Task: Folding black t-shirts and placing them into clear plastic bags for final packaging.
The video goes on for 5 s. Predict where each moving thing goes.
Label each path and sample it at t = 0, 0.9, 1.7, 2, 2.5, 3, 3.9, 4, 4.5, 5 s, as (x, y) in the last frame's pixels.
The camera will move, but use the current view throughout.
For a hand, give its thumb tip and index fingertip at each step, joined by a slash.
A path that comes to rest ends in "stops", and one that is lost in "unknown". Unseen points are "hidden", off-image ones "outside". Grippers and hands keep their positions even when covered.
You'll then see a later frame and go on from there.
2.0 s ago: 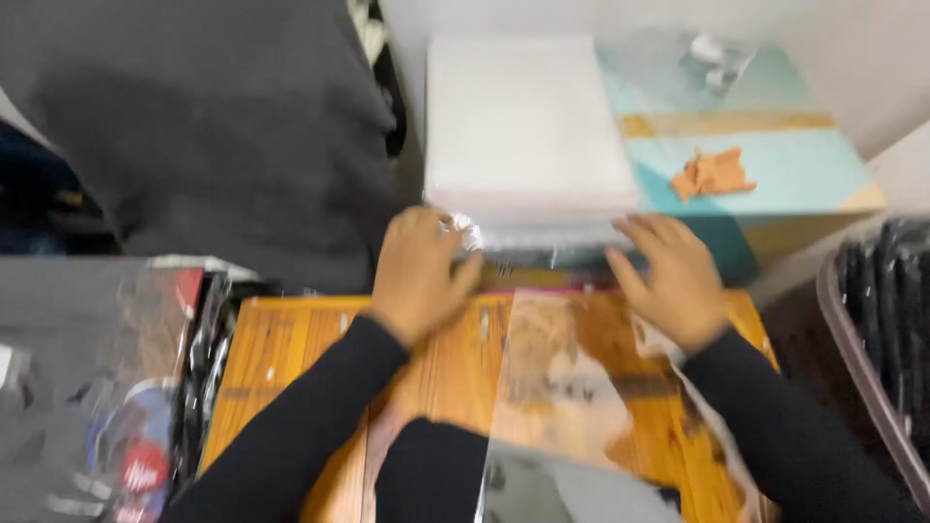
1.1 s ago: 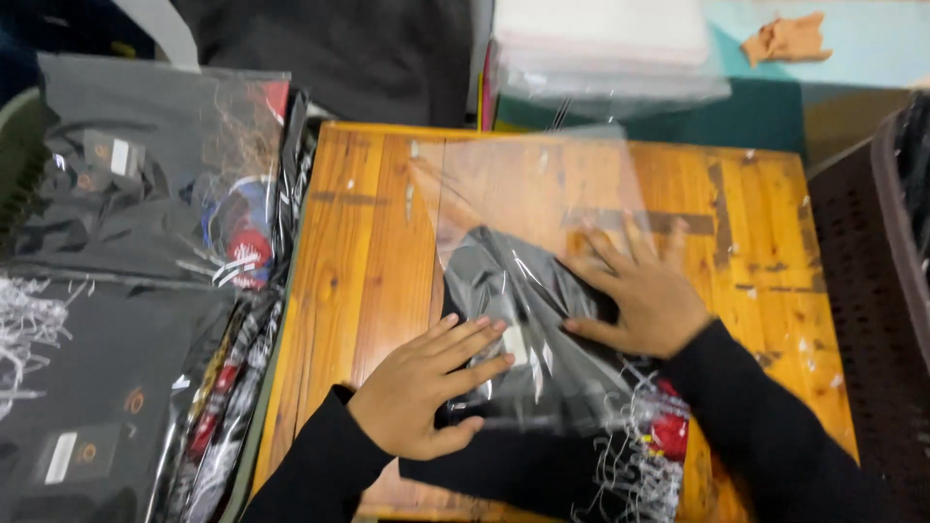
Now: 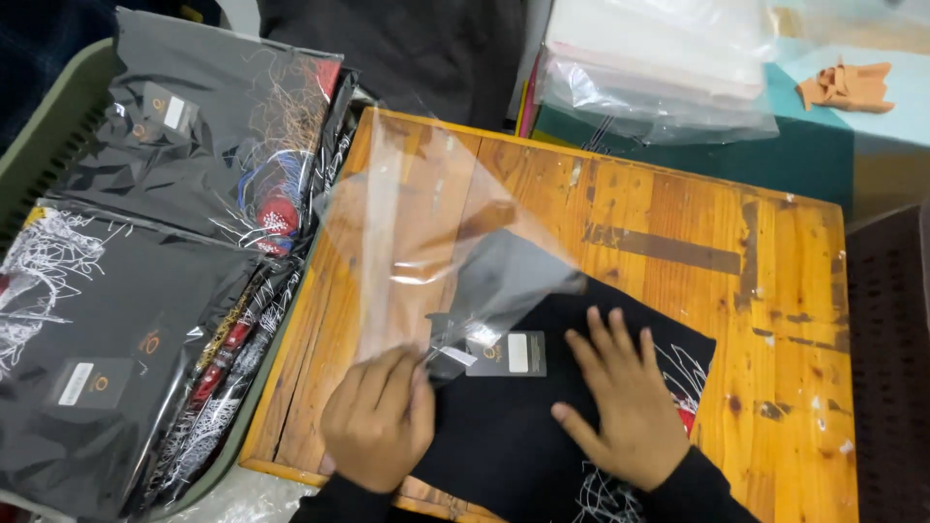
clear plastic bag: (436, 254) (521, 289) (479, 279) (472, 286) (465, 271) (461, 268) (470, 263) (474, 262) stops
folded black t-shirt with tag: (559, 392) (672, 466) (695, 436) (687, 440) (681, 440) (674, 435) (682, 411) (682, 413) (676, 426) (675, 424)
left hand: (413, 362)/(420, 352) (491, 405)/(481, 361) (364, 260)/(350, 226) (396, 252)/(390, 254) (552, 368)/(543, 331) (557, 349)/(571, 327) (558, 421)/(570, 350) (548, 428)/(551, 367) (526, 464)/(496, 437) (481, 435)/(483, 443)
right hand: (555, 407)/(570, 331) (677, 391)/(679, 341) (600, 353)/(603, 301) (634, 339)/(650, 299) (637, 348)/(637, 332) (600, 357)/(601, 337) (645, 292)/(688, 290) (647, 294)/(682, 292) (526, 509)/(538, 474) (544, 468)/(539, 449)

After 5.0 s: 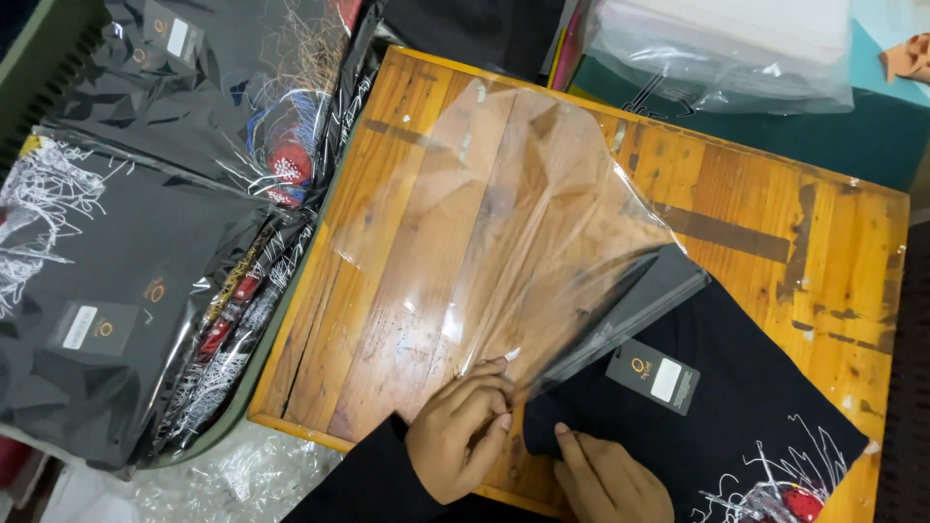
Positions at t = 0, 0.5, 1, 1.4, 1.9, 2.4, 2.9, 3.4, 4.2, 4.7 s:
clear plastic bag: (509, 232) (506, 224) (507, 224) (503, 220) (511, 218) (508, 220) (521, 223) (524, 239) (615, 276) (623, 167)
folded black t-shirt with tag: (690, 407) (675, 399) (662, 390) (653, 381) (637, 381) (635, 378) (621, 382) (620, 386) (650, 416) (609, 342)
left hand: (502, 413)/(502, 421) (505, 416)/(507, 417) (504, 404)/(501, 418) (523, 433)/(506, 409) (496, 394)/(499, 407) (487, 392)/(495, 399) (502, 424)/(499, 390) (483, 382)/(481, 401) (526, 424)/(510, 444) (501, 263)/(489, 273)
right hand: (563, 448)/(559, 429) (539, 411)/(535, 396) (519, 396)/(540, 416) (526, 426)/(525, 393) (499, 410)/(483, 359) (480, 422)/(469, 357) (757, 316)/(754, 310) (714, 262)/(710, 268) (779, 371)/(775, 384) (744, 304)/(740, 305)

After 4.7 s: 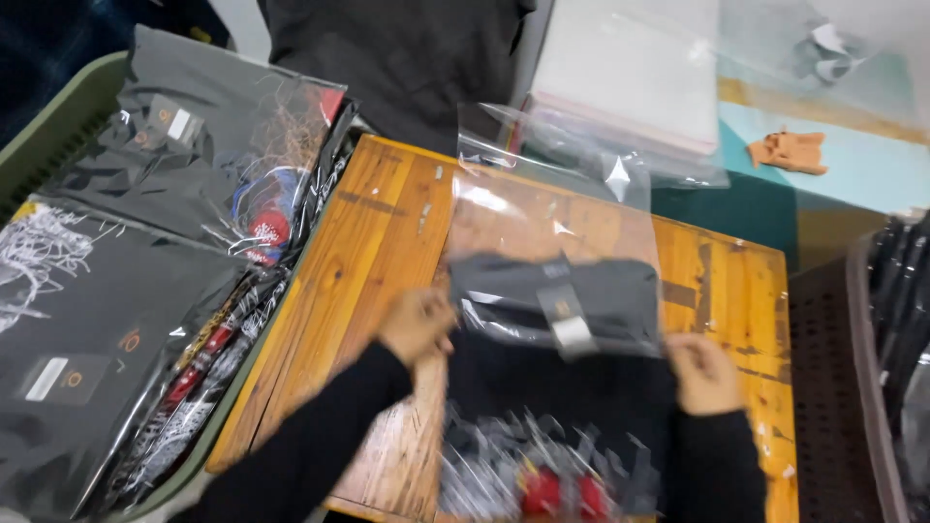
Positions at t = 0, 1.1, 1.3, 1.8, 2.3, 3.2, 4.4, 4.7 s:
clear plastic bag: (555, 232) (554, 249) (549, 256) (536, 248) (527, 248) (541, 269) (546, 273) (551, 270)
folded black t-shirt with tag: (555, 385) (532, 382) (531, 381) (517, 374) (511, 366) (521, 361) (520, 391) (518, 391)
left hand: (456, 315)/(445, 324) (433, 317)/(437, 317) (424, 331)/(427, 337) (419, 357)/(412, 336) (444, 365)/(439, 326) (455, 381)/(442, 323) (415, 327)/(414, 349) (414, 328)/(414, 344)
right hand: (668, 347)/(666, 349) (647, 365)/(642, 378) (648, 362)/(646, 377) (564, 352)/(579, 334) (469, 319)/(455, 304) (463, 383)/(455, 364) (645, 389)/(638, 384) (645, 389)/(643, 371)

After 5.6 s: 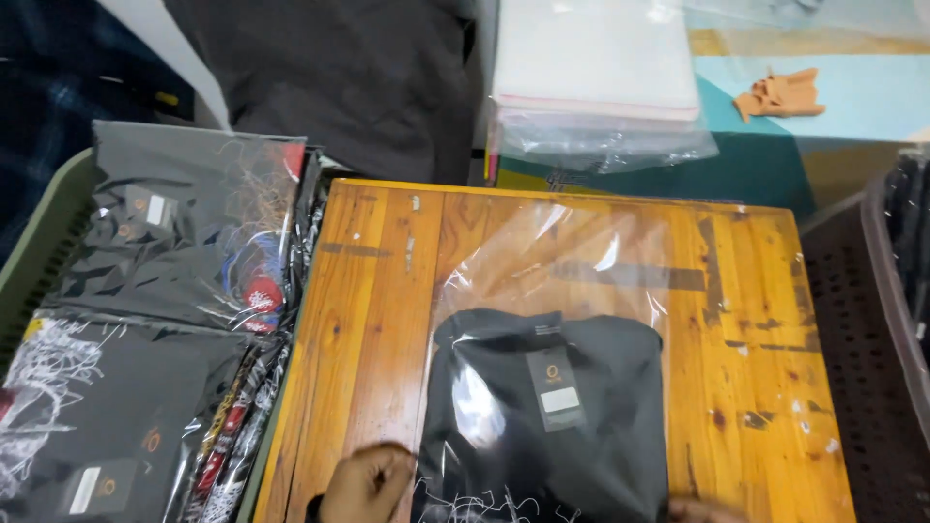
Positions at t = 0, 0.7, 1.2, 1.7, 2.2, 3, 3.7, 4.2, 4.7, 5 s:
clear plastic bag: (549, 370) (547, 411) (570, 335) (571, 328) (569, 334) (575, 363) (587, 362) (583, 360) (576, 333) (568, 327)
folded black t-shirt with tag: (545, 436) (548, 426) (570, 343) (571, 340) (579, 335) (577, 378) (605, 388) (608, 388) (574, 356) (566, 349)
left hand: (412, 462)/(417, 475) (418, 522)/outside (461, 436)/(456, 454) (544, 473)/(539, 480) (574, 503)/(575, 497) (443, 343)/(425, 370) (452, 352)/(439, 365) (529, 455)/(541, 433) outside/(605, 503) outside/(581, 504)

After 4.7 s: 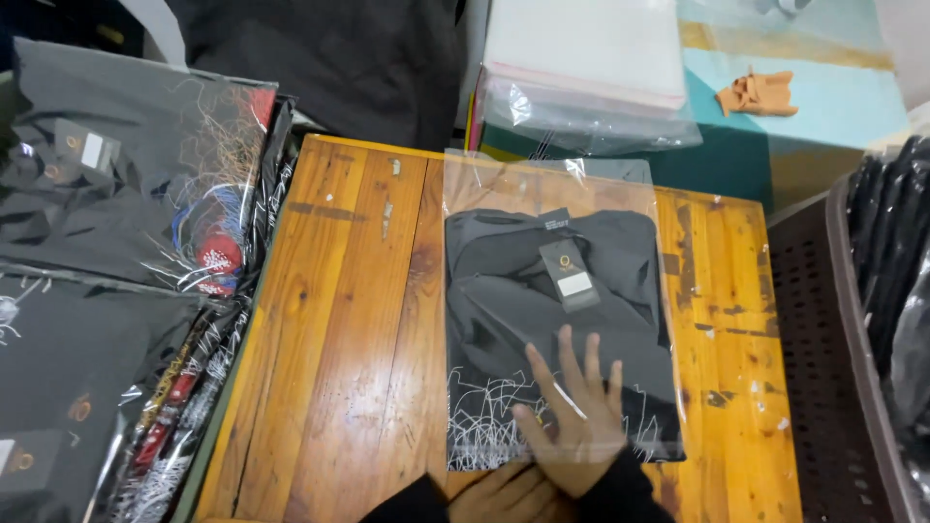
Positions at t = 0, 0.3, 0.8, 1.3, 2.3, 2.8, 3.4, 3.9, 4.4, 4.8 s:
clear plastic bag: (559, 312) (554, 305) (558, 284) (556, 281) (554, 289) (551, 285) (552, 280) (548, 299) stops
folded black t-shirt with tag: (559, 334) (553, 327) (553, 306) (554, 301) (548, 310) (548, 299) (549, 280) (545, 294) (542, 278) (544, 272)
left hand: (560, 511)/(576, 481) (536, 510)/(558, 481) (516, 471)/(528, 439) (510, 468)/(515, 440) (542, 471)/(507, 405) (541, 464)/(508, 416) (540, 465)/(509, 397) (533, 470)/(513, 418) (533, 469)/(516, 405) (535, 475)/(521, 407)
right hand: (513, 412)/(526, 349) (506, 408)/(517, 338) (517, 359)/(568, 296) (544, 432)/(523, 372) (537, 396)/(508, 336) (501, 367)/(501, 313) (494, 348)/(500, 297) (498, 367)/(496, 313) (490, 337)/(496, 287) (492, 330)/(497, 280)

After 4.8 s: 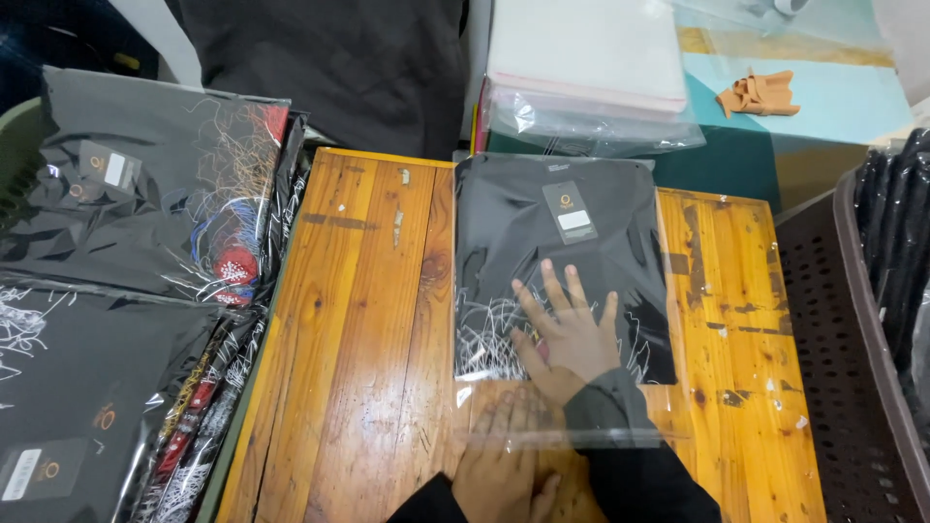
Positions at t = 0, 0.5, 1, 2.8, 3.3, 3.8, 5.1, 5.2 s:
clear plastic bag: (564, 298) (577, 403) (571, 389) (549, 360) (560, 360) (577, 378) (546, 365) (545, 365)
folded black t-shirt with tag: (559, 272) (576, 389) (569, 381) (542, 353) (553, 347) (572, 366) (545, 358) (545, 358)
left hand: (558, 476)/(540, 408) (500, 409)/(488, 393) (596, 519)/(634, 480) unknown
right hand: (510, 331)/(513, 282) (545, 503)/(544, 430) (531, 452)/(525, 382) (568, 386)/(572, 348) (597, 447)/(603, 391) unknown

